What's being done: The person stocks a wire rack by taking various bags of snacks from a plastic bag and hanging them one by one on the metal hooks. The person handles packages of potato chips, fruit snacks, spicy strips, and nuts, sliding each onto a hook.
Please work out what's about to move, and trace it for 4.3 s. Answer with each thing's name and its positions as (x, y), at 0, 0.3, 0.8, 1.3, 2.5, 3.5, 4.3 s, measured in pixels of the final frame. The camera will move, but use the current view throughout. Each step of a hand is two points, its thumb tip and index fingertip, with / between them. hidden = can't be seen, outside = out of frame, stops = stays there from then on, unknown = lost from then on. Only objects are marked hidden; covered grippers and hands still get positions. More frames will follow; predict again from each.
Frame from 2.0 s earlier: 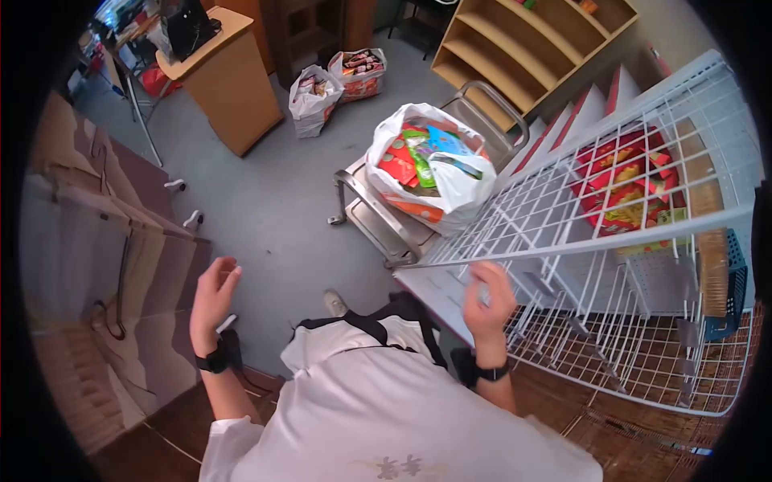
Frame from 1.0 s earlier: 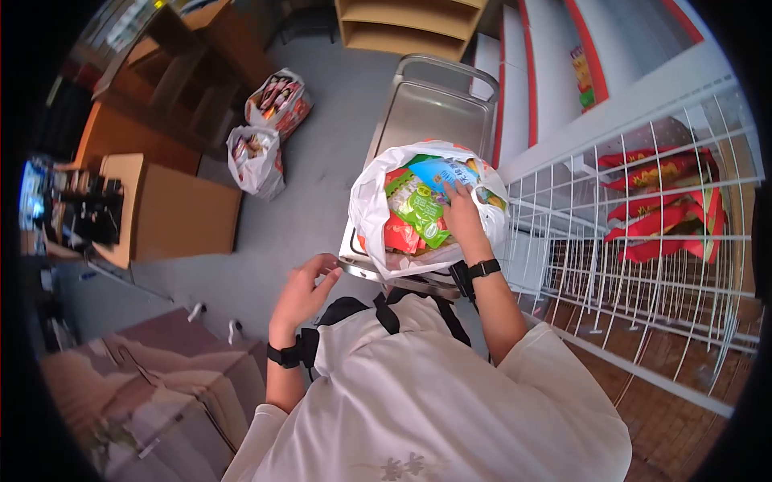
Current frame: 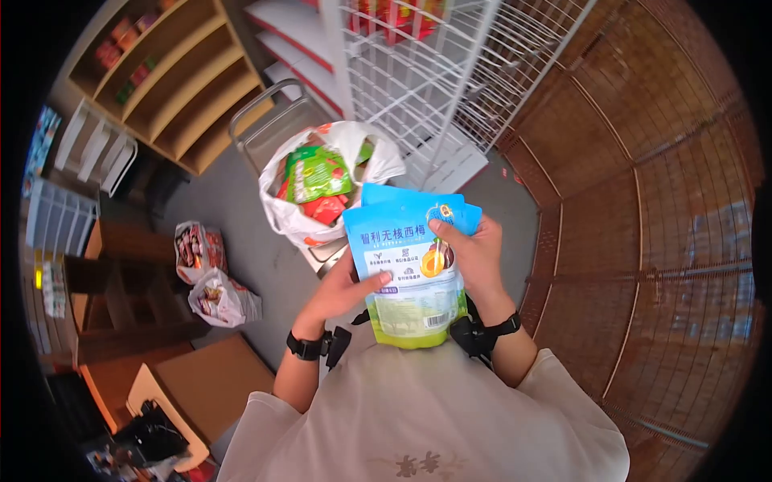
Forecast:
blue prune snack pouches: (408, 265) (512, 264) (591, 252) (595, 208) (528, 22) (493, 8) outside
left hand: (387, 277)/(382, 243) (504, 253)/(502, 239) (610, 218)/(608, 233) (594, 165)/(604, 189) outside outside (481, 302)/(470, 301)
right hand: (435, 221)/(435, 220) (551, 237)/(549, 224) (664, 250)/(651, 222) (625, 176)/(620, 174) outside outside outside

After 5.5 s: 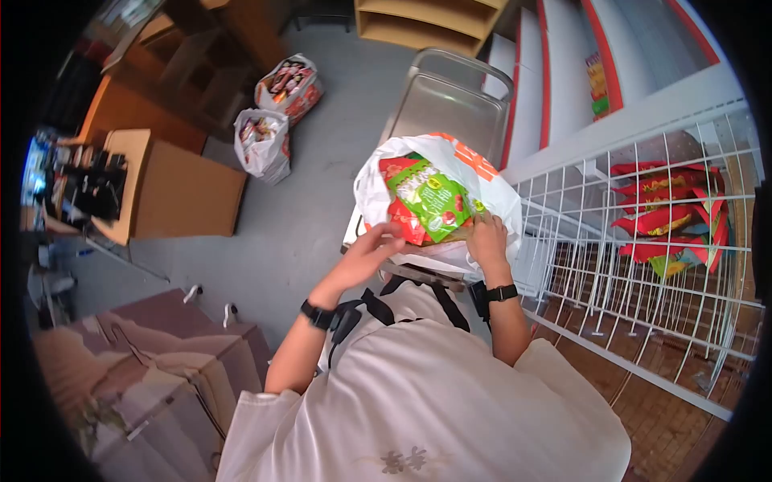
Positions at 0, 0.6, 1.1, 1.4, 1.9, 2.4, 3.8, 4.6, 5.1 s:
light green plum snack pouches: (431, 199) (442, 211) (399, 335) (449, 412) (519, 472) (593, 421) (673, 317) (683, 267) (683, 267)
red and white konjac snack packs: (404, 217) (404, 217) (404, 217) (404, 217) (404, 217) (404, 217) (404, 217) (404, 217) (416, 200)
left hand: (401, 245)/(402, 233) (426, 229)/(431, 199) (402, 328)/(414, 308) (469, 407)/(475, 400) (539, 476)/(539, 473) (621, 424)/(618, 420) (697, 330)/(697, 318) (309, 436)/(310, 430) (307, 380)/(302, 370)
right hand: (471, 228)/(477, 220) (448, 232)/(448, 241) (408, 370)/(421, 361) (484, 440)/(502, 431) outside (616, 432)/(617, 427) (708, 325)/(709, 316) (638, 342)/(646, 346) (417, 206)/(440, 196)

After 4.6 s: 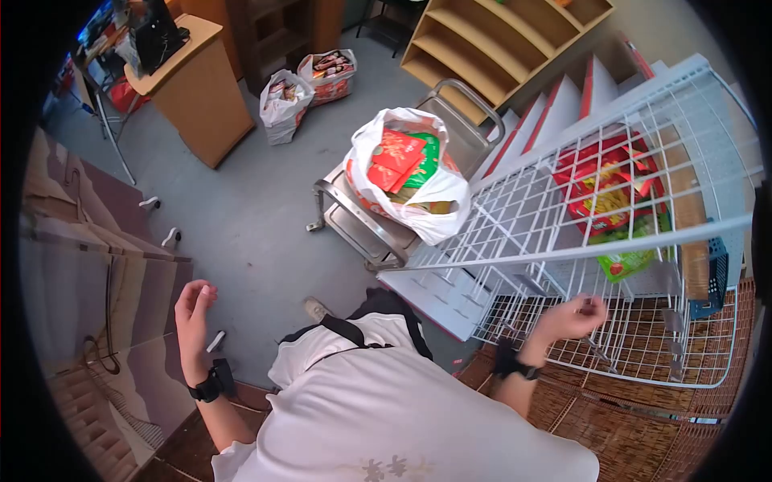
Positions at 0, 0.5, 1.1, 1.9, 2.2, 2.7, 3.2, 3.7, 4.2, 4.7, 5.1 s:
red and white konjac snack packs: (396, 160) (398, 162) (398, 169) (342, 239) (331, 362) (396, 480) (462, 468) (583, 387) (627, 339) (624, 334) (628, 332)
left hand: (207, 287)/(211, 286) (245, 221)/(244, 217) (320, 134)/(323, 133) (333, 205)/(353, 202) (335, 351)/(356, 338) outside/(417, 481) (482, 467)/(485, 460) (600, 381)/(598, 375) (640, 328)/(633, 326) stops
right hand: (582, 295)/(592, 298) (397, 164)/(417, 168) (402, 173)/(404, 173) (343, 356)/(392, 318) (354, 391)/(369, 386) outside outside (610, 405)/(612, 398) (658, 346)/(660, 333) stops

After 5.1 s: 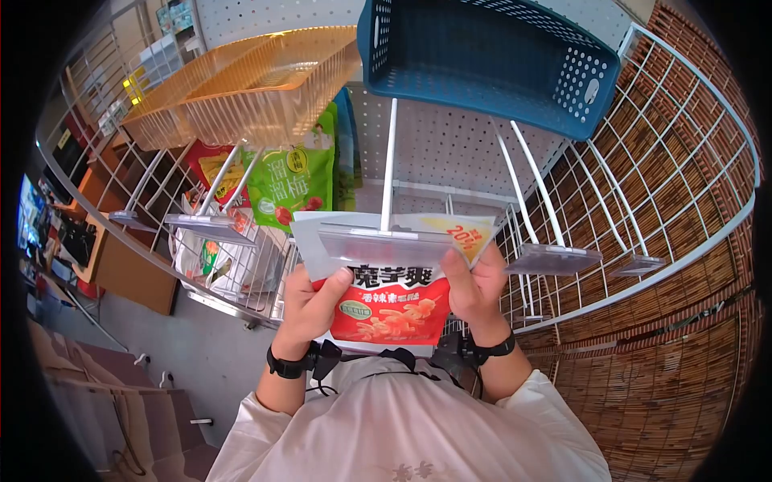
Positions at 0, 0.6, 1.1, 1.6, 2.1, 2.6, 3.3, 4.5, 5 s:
red and white konjac snack packs: (391, 280) (395, 180) (404, 162) stops
green and white konjac snack packs: (210, 254) (210, 254) (210, 254) (210, 254) (210, 254) (226, 252) (184, 261) outside outside
left hand: (343, 274)/(354, 270) (334, 223)/(319, 201) (226, 360)/(228, 347) (140, 399)/(141, 397) (136, 386)/(138, 385) (120, 310)/(124, 310) (124, 294)/(129, 290) outside (331, 480)/(339, 479)
right hand: (445, 254)/(442, 228) (428, 141)/(425, 139) (410, 127)/(426, 120) (212, 323)/(206, 314) (188, 261)/(189, 252) (217, 241)/(221, 221) (178, 273)/(182, 255) outside outside

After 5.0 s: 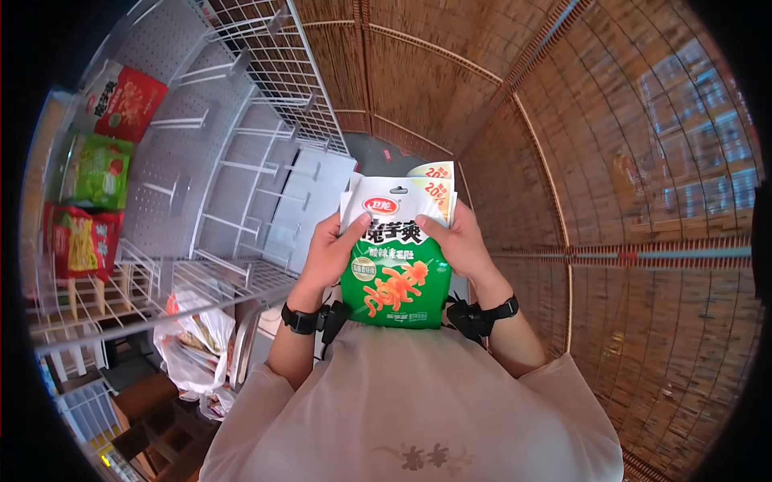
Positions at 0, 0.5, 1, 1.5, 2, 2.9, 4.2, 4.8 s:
green and white konjac snack packs: (397, 251) (385, 142) (438, 64) (401, 71) (284, 138) (178, 171) (123, 104) (130, 114)
left hand: (366, 220)/(373, 215) (362, 111)/(366, 106) (422, 40)/(421, 43) (381, 47)/(378, 53) (237, 130)/(242, 131) (124, 183)/(140, 176) (109, 126)/(98, 141) (247, 429)/(246, 423)
right hand: (418, 219)/(416, 200) (406, 111)/(413, 92) (461, 38)/(455, 25) (418, 40)/(401, 28) (290, 96)/(277, 97) (163, 130)/(160, 134) (109, 81)/(116, 81) (158, 89)/(156, 80)

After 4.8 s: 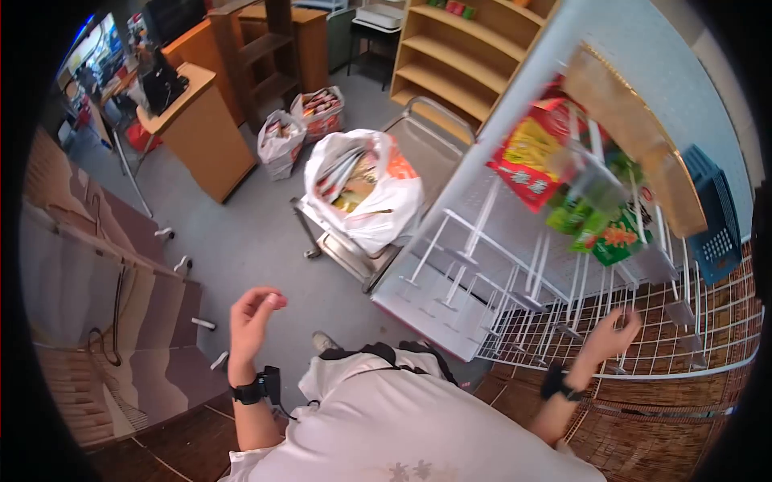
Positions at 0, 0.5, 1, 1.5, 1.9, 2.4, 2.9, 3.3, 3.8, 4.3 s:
white spicy strip packs: (339, 171) (339, 171) (354, 173) (355, 166) (314, 183) (256, 319) outside outside (484, 461) (546, 467)
left hand: (275, 299)/(280, 295) (171, 264)/(178, 265) (171, 179)/(176, 182) (205, 128)/(209, 132) (232, 142)/(242, 141) (269, 302)/(286, 309) (344, 460)/(341, 463) outside/(367, 477) (485, 465)/(499, 450) (544, 472)/(564, 447)
right hand: (623, 309)/(630, 307) (335, 212)/(338, 210) (349, 153)/(360, 163) (363, 154)/(375, 151) (328, 183)/(344, 181) (251, 342)/(270, 342) outside outside (512, 475)/(527, 471) (570, 468)/(576, 464)

